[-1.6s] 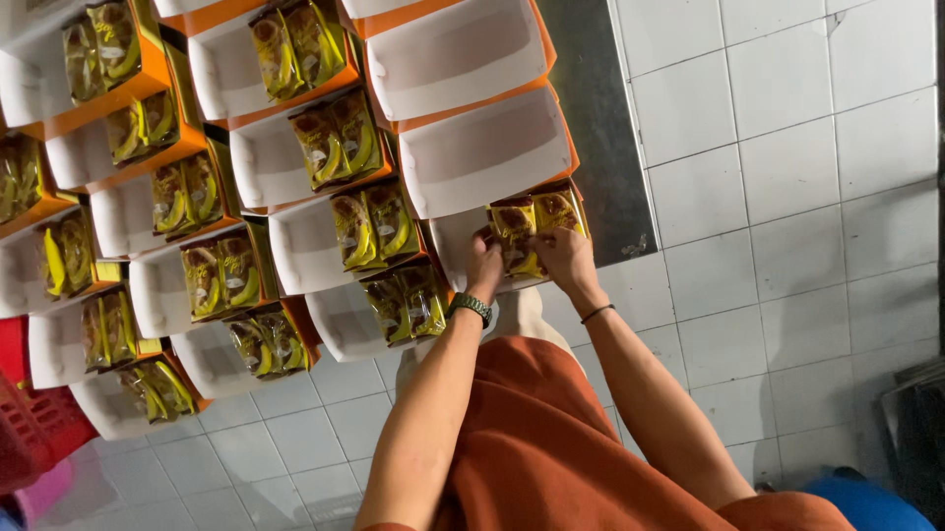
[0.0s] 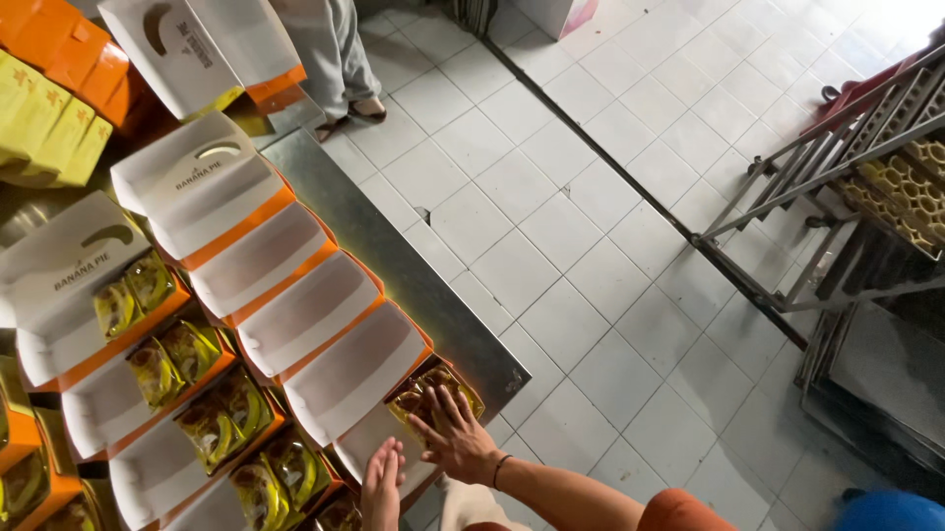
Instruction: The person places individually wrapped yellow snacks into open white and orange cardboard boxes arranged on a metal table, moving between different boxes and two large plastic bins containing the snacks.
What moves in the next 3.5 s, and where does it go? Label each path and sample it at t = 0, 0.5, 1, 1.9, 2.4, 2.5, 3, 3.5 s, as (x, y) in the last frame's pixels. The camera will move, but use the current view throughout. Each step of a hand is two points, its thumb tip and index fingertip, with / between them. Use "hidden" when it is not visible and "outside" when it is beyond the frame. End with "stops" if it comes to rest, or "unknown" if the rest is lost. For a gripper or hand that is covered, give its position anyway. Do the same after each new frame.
right hand: (413, 466)/(405, 420) outside outside outside outside outside outside outside

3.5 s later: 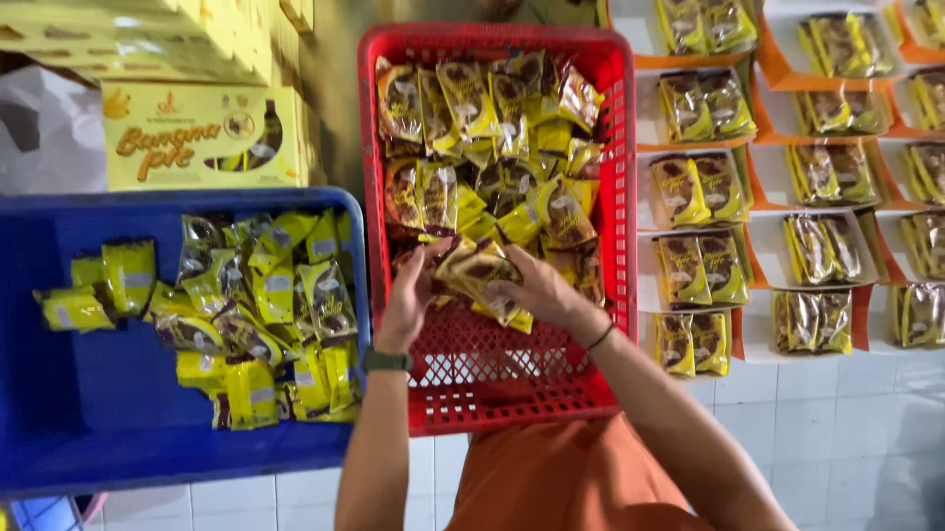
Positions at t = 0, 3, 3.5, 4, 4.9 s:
bunch of yellow wrapped snacks: (477, 276) (842, 450) outside outside outside
left hand: (418, 258)/(452, 248) (725, 403)/(715, 393) (940, 475)/(920, 475) outside outside
right hand: (480, 302)/(487, 270) (804, 450)/(780, 406) (937, 493)/(914, 470) outside outside

